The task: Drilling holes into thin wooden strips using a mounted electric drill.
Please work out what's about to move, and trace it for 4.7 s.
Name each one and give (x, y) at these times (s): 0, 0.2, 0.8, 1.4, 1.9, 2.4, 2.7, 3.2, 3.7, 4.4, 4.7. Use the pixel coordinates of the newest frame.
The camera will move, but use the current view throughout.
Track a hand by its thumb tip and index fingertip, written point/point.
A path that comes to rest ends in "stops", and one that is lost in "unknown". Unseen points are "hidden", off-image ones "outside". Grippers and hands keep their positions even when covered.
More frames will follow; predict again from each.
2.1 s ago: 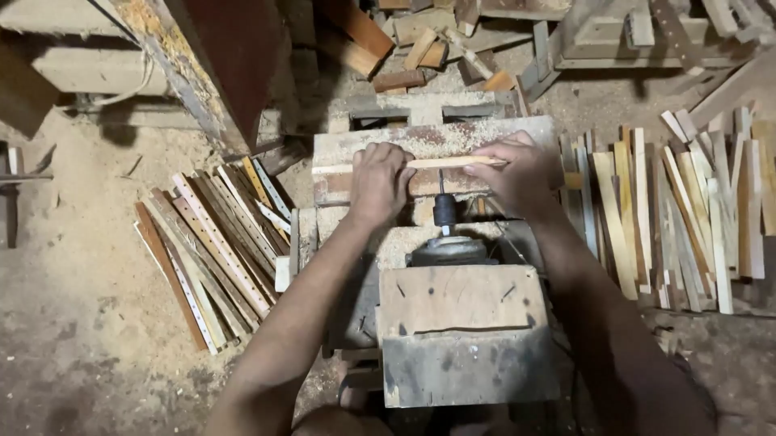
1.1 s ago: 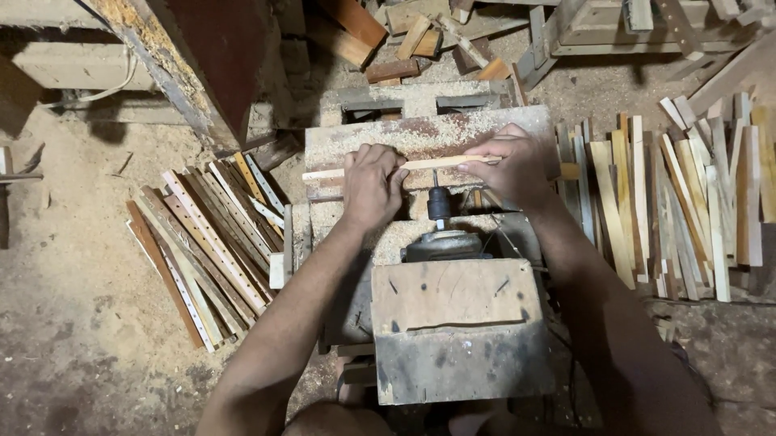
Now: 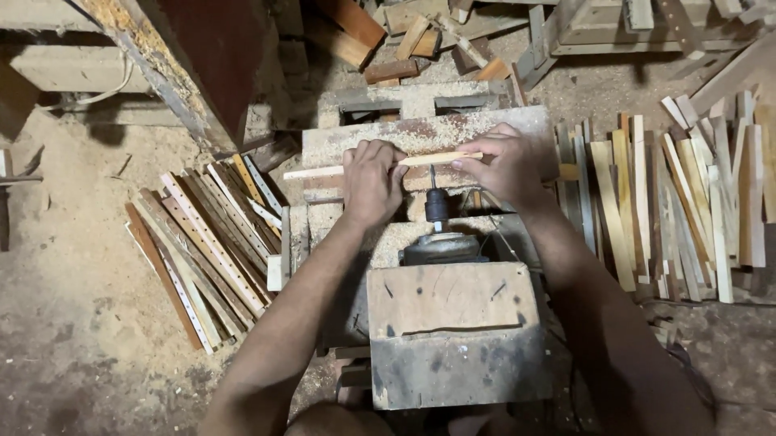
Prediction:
pale cream wooden strip: (383, 165) (384, 167) (384, 167) (366, 166) (366, 169) (366, 175) (354, 167) (351, 169) stops
right hand: (458, 162)/(459, 150) (457, 165)/(457, 153) (463, 167)/(462, 154) (455, 164)/(456, 150) (456, 165)/(455, 153) (456, 169)/(455, 159) (453, 162)/(451, 151) (452, 163)/(448, 153) (452, 163)/(449, 154) (450, 166)/(448, 160) (452, 169)/(451, 164)

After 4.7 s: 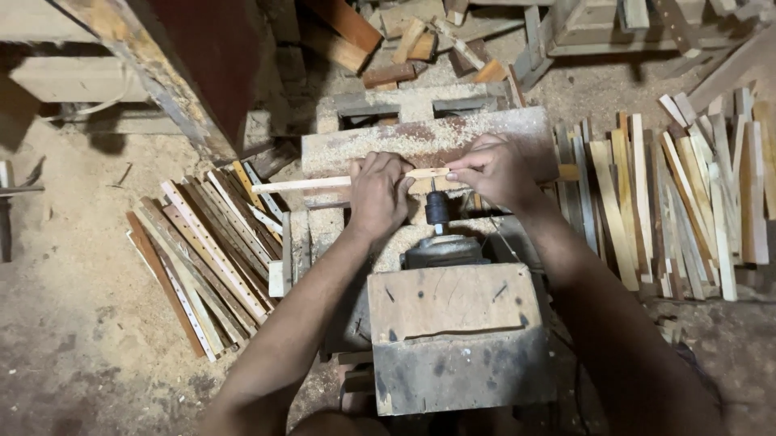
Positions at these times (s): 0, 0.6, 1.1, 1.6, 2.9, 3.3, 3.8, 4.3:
pale cream wooden strip: (353, 180) (297, 206) (171, 257) (180, 273) hidden hidden hidden hidden
left hand: (410, 182)/(406, 179) (285, 225)/(291, 220) (179, 292)/(176, 278) (200, 274)/(201, 269) (709, 286)/(705, 249) (669, 293)/(659, 256) (651, 287)/(637, 254) (665, 289)/(646, 260)
right hand: (451, 174)/(450, 169) (426, 138)/(427, 125) (186, 280)/(193, 271) (155, 295)/(184, 283) (750, 254)/(749, 241) (654, 255)/(657, 250) (658, 247)/(667, 246) (658, 251)/(664, 252)

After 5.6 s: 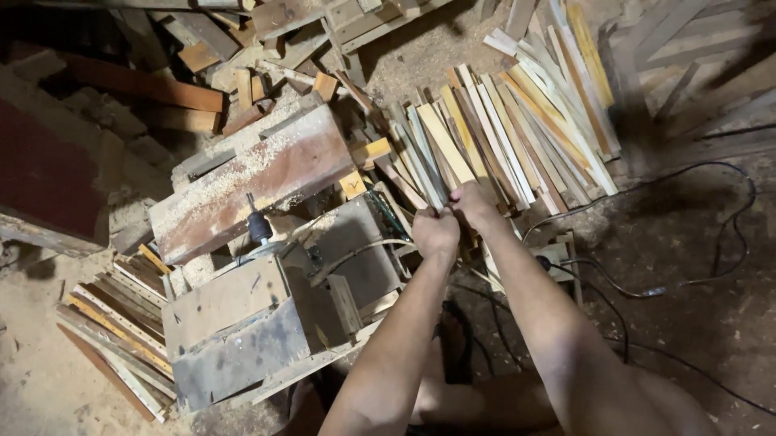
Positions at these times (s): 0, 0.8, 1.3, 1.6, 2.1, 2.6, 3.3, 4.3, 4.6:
grey-brown wooden strip: (421, 172) (435, 119) (249, 166) (260, 176) (284, 159) (294, 153) (302, 148) (305, 152) (289, 155)
left hand: (445, 210)/(442, 216) (401, 207)/(393, 196) (156, 212)/(159, 199) (169, 213)/(173, 204) (225, 200)/(223, 198) (228, 193)/(225, 191) (240, 191)/(236, 186) (240, 196)/(238, 193) (223, 195)/(218, 192)
right hand: (451, 200)/(456, 196) (438, 102)/(440, 102) (252, 171)/(254, 163) (246, 186)/(234, 174) (262, 170)/(253, 163) (263, 166)/(264, 155) (252, 181)/(256, 166) (263, 180)/(269, 169) (260, 180)/(264, 165)

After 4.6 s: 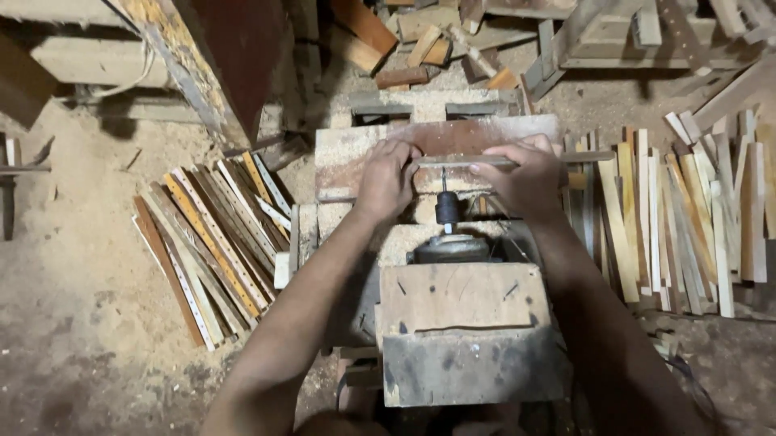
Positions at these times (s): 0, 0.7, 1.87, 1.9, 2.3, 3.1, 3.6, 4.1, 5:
grey-brown wooden strip: (512, 159) (515, 163) (502, 157) (502, 158) (500, 163) (478, 158) (478, 162) (475, 171) (461, 161)
left hand: (418, 166)/(417, 161) (417, 172)/(416, 166) (414, 169)/(412, 164) (414, 169)/(412, 165) (414, 172)/(412, 168) (407, 171)/(403, 165) (408, 173)/(403, 169) (408, 184)/(403, 182) (411, 175)/(405, 169)
right hand: (470, 169)/(485, 157) (471, 172)/(484, 160) (480, 166)/(495, 151) (481, 165)/(495, 151) (480, 169)/(494, 158) (479, 170)/(493, 154) (477, 168)/(491, 155) (477, 172)/(491, 159) (487, 170)/(502, 156)

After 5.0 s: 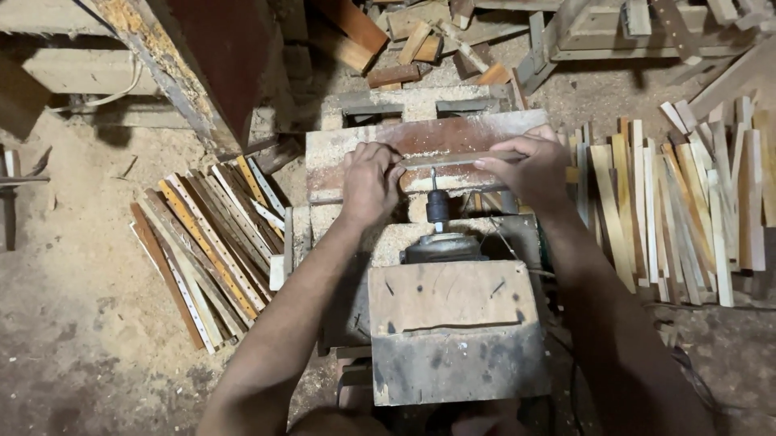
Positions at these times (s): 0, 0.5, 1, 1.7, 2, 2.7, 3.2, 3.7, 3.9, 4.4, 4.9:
grey-brown wooden strip: (451, 159) (450, 166) (437, 158) (432, 163) (432, 170) (421, 160) (419, 166) (416, 164) (408, 161) (405, 166) (405, 174)
left hand: (402, 174)/(397, 168) (401, 180)/(396, 176) (391, 170)/(387, 165) (397, 175)/(392, 171) (397, 180)/(393, 177) (401, 173)/(395, 166) (400, 175)/(394, 170) (401, 174)/(394, 169) (386, 170)/(381, 165) (399, 173)/(394, 167) (397, 183)/(393, 179)
right hand: (477, 167)/(491, 152) (477, 169)/(492, 156) (474, 166)/(484, 148) (473, 170)/(483, 155) (472, 174)/(484, 161) (470, 167)/(478, 153) (471, 168)/(478, 155) (467, 167)/(474, 154) (469, 167)/(476, 149) (472, 169)/(478, 154) (471, 176)/(475, 163)

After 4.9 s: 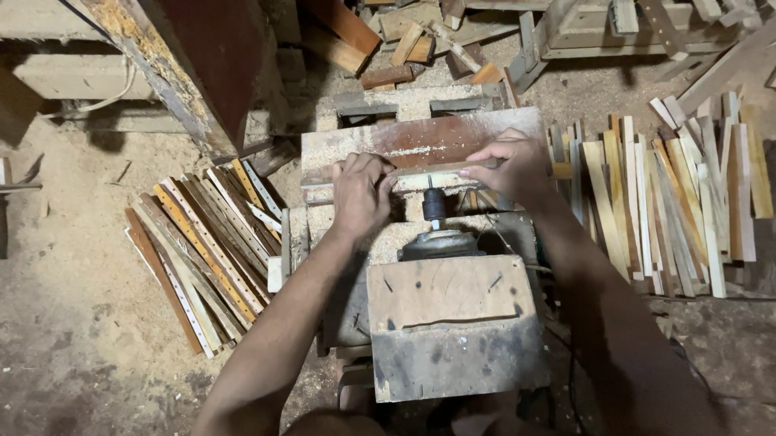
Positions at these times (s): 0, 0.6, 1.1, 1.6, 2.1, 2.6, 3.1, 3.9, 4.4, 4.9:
grey-brown wooden strip: (400, 173) (384, 164) (381, 168) (382, 176) (365, 167) (365, 172) (366, 177) (350, 174) (349, 176) (351, 168)
left hand: (392, 182)/(388, 179) (400, 169)/(395, 165) (395, 173)/(390, 169) (396, 182)/(392, 178) (400, 169)/(396, 164) (400, 174)/(394, 170) (402, 178)/(396, 175) (398, 172)/(394, 167) (396, 176)/(393, 173) (399, 164)/(393, 158)
right hand: (466, 173)/(470, 160) (454, 167)/(458, 152) (453, 166)/(457, 154) (452, 176)/(455, 162) (453, 164)/(454, 152) (452, 168)/(453, 156) (454, 172)/(454, 160) (442, 166)/(441, 154) (442, 171)/(442, 161) (441, 156)/(440, 143)

